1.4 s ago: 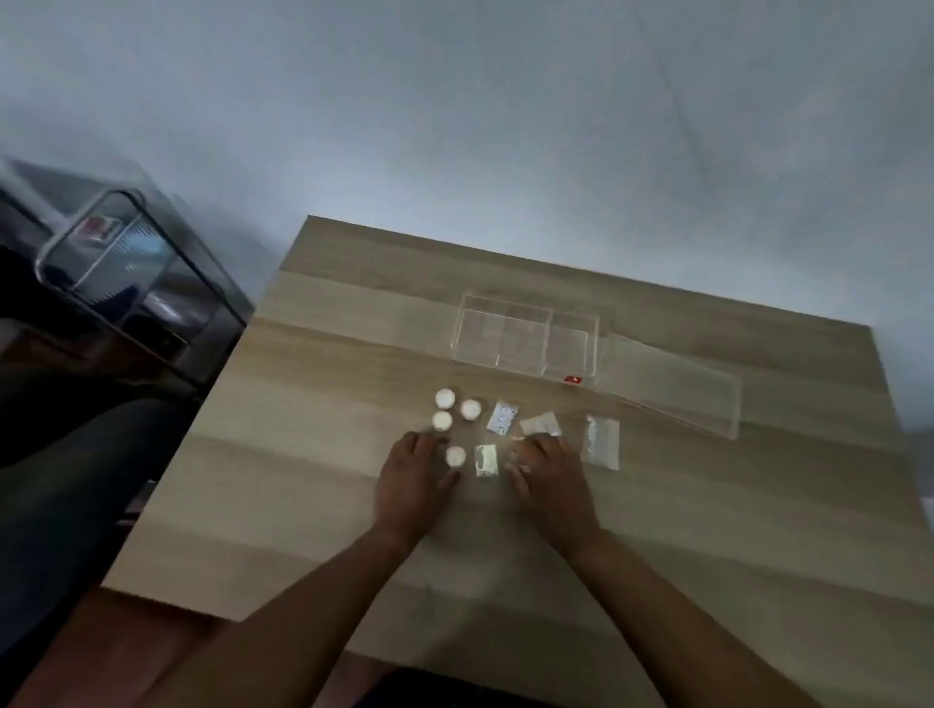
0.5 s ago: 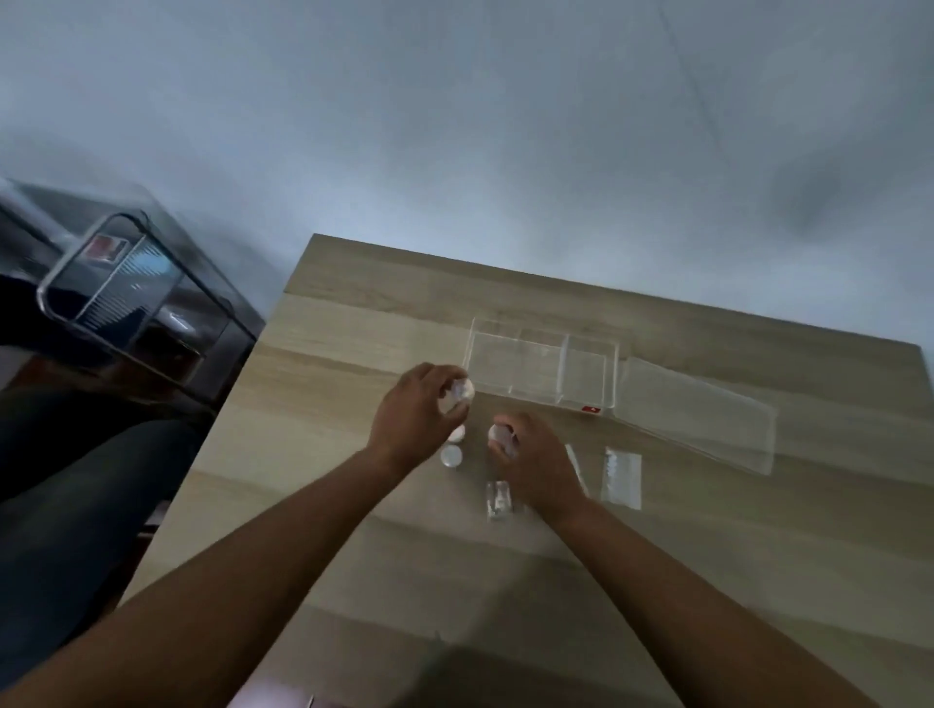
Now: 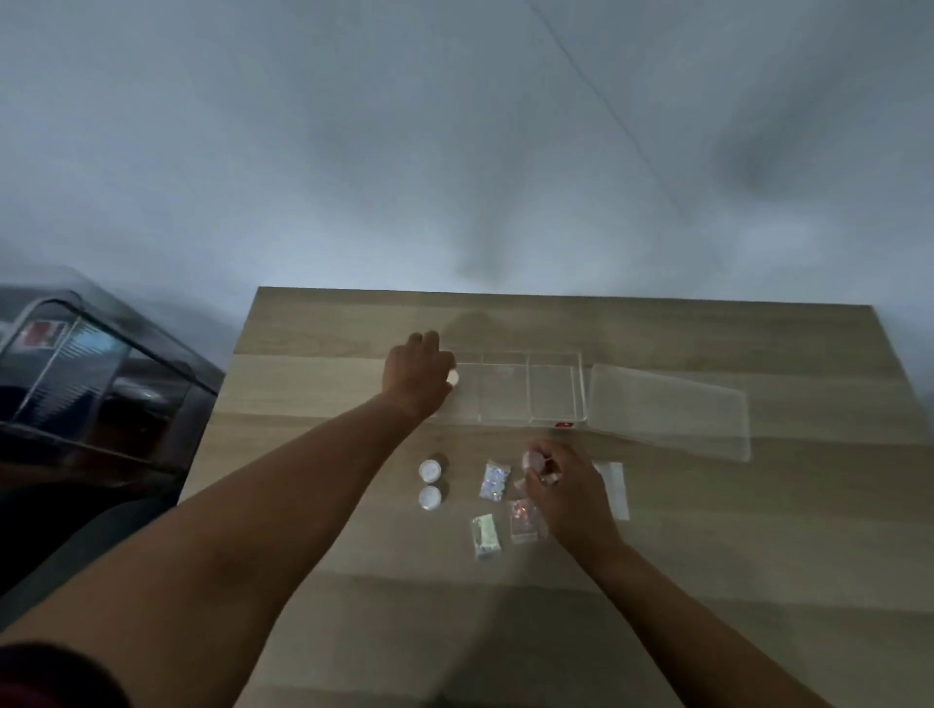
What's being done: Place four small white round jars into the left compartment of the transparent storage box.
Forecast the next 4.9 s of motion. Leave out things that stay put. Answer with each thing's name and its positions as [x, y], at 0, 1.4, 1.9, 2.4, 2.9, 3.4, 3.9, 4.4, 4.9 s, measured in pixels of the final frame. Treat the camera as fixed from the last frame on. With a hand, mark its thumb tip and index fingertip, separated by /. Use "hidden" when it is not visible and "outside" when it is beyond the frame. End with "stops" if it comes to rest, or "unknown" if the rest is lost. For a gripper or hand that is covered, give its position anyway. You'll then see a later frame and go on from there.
small round jar with white lid: [534, 461] [465, 376] stops
small round jar with cream-white lid: [429, 498] [429, 498] [429, 498] [420, 499] [433, 388] [458, 401] stops
small round jar with white lid: [429, 470] [429, 470] [429, 470] [443, 465] [496, 461] [543, 462] [496, 389] [470, 400] [468, 395]
left hand: [452, 381]/[450, 365] [426, 382]/[422, 382] [439, 520]/[420, 489] [424, 507]/[412, 488] [438, 400]/[437, 376] [458, 398]/[460, 387] [443, 377]/[438, 361] [437, 405]/[437, 393] [435, 403]/[434, 392]
right hand: [530, 472]/[529, 448] [467, 369]/[466, 360] [446, 474]/[419, 449] [437, 472]/[428, 450] [493, 469]/[493, 453] [541, 474]/[541, 455] [495, 398]/[490, 378] [465, 397]/[469, 394] [461, 395]/[459, 391]

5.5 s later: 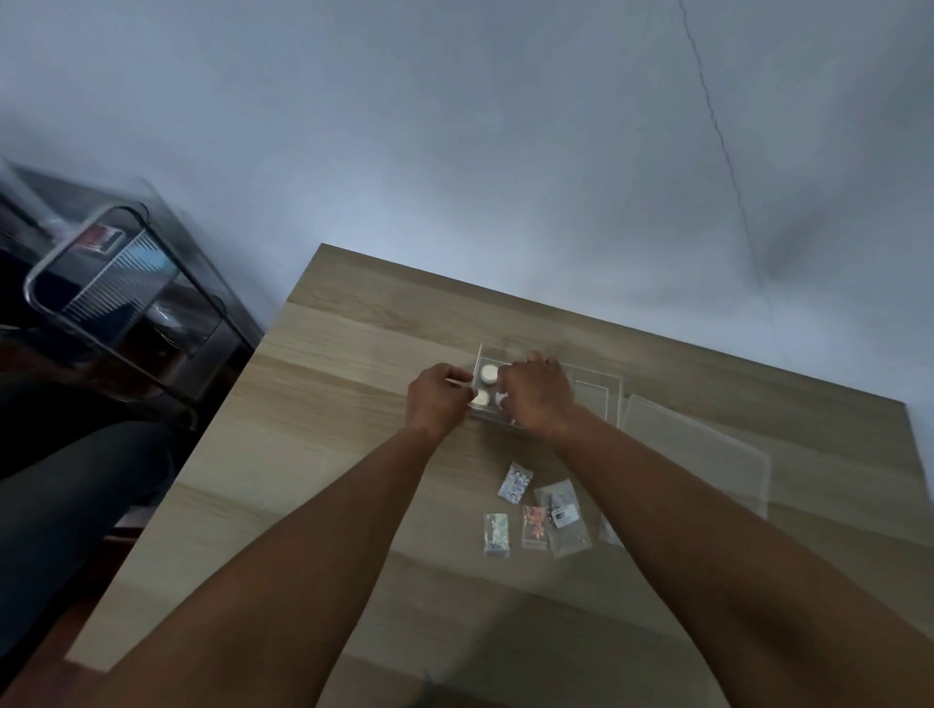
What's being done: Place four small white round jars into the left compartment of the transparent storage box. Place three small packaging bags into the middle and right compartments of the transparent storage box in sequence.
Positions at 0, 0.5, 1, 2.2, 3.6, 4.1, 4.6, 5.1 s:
small bag of yellow-green pieces: [496, 533] [496, 533] [499, 534] [475, 519] [465, 479] [498, 453] [553, 400] [555, 409]
small bag of blue-white beads: [515, 483] [515, 483] [515, 483] [515, 494] [546, 411] hidden hidden hidden
small bag of orange pieces: [534, 526] [534, 526] [537, 526] [520, 484] [546, 402] stops
left hand: [473, 393]/[471, 383] [474, 387]/[464, 379] [501, 536]/[494, 502] [467, 520]/[475, 508] [460, 469]/[463, 465] [491, 443]/[495, 440] [538, 387]/[538, 389] [554, 382]/[556, 383]
right hand: [502, 395]/[501, 386] [535, 411]/[531, 414] [540, 525]/[530, 508] [520, 486]/[520, 481] [551, 389]/[547, 389] [600, 382]/[597, 381] [627, 409]/[632, 392] [627, 410]/[629, 392]

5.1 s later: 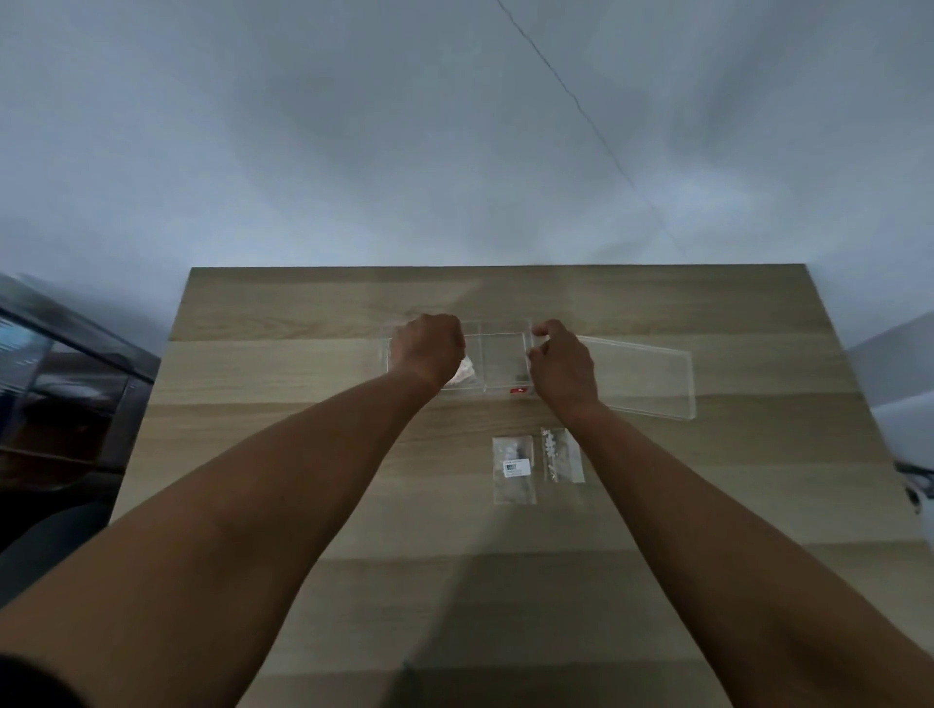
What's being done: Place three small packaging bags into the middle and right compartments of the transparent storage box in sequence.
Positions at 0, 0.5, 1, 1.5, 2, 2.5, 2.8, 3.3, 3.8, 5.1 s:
clear bag with white label: [514, 469] [514, 469] [514, 469] [517, 467] [519, 467] [507, 474] [489, 445] [498, 353] [500, 348] [511, 373]
clear bag of white beads: [562, 455] [562, 455] [562, 455] [562, 450] [558, 453] [550, 467] [547, 469] [557, 457] [579, 450] [513, 353]
left hand: [458, 345]/[463, 344] [395, 349]/[395, 318] [384, 361]/[381, 336] [509, 460]/[475, 442] [518, 466]/[489, 442] [514, 483]/[511, 472] [491, 448]/[484, 448] [490, 357]/[487, 359] [492, 345]/[487, 348] [381, 363]/[377, 340]
right hand: [536, 351]/[535, 332] [534, 352]/[533, 333] [544, 362]/[545, 349] [574, 451]/[582, 453] [568, 465]/[581, 459] [562, 469]/[565, 463] [560, 469]/[562, 469] [575, 470]/[575, 455] [599, 462]/[594, 460] [533, 363]/[530, 364]

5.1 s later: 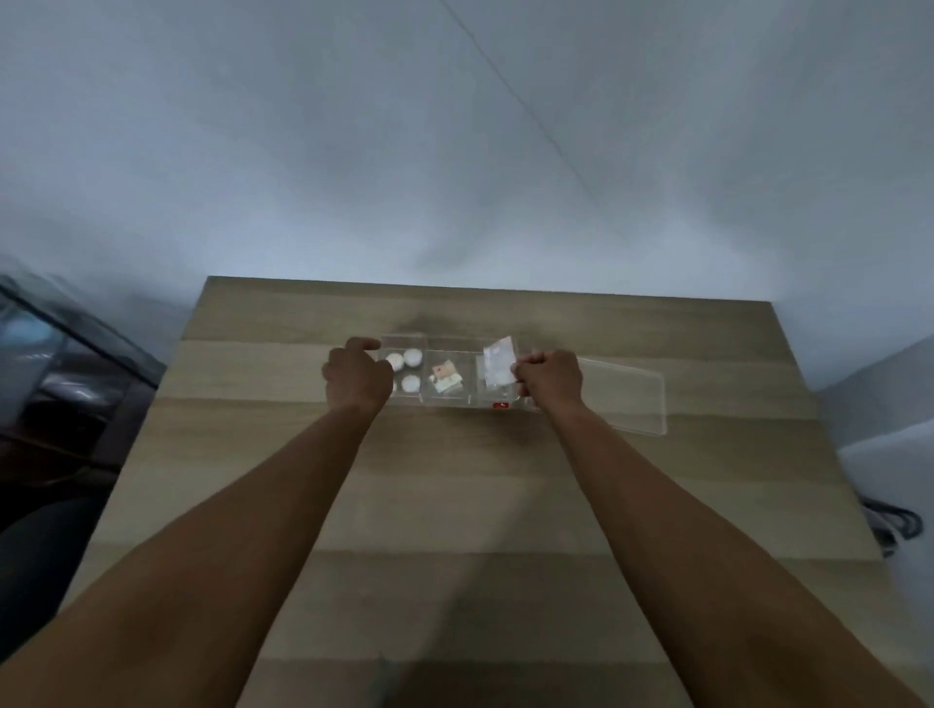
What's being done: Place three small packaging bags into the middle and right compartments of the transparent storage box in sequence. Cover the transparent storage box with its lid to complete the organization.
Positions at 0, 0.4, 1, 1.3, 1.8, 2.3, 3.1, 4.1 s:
transparent box lid: [610, 394] [610, 394] [610, 394] [610, 394] [607, 386] [578, 350] [451, 356] [449, 364]
left hand: [378, 365]/[376, 345] [371, 374]/[376, 357] [443, 342]/[451, 324] [564, 376]/[564, 353] [574, 401]/[551, 356] [501, 343]/[504, 315] [369, 365]/[377, 332] [374, 387]/[378, 354]
right hand: [517, 372]/[514, 373] [502, 372]/[503, 366] [577, 358]/[570, 356] [645, 390]/[652, 378] [639, 418]/[666, 396] [635, 367]/[638, 362] [513, 377]/[518, 349] [513, 393]/[523, 357]

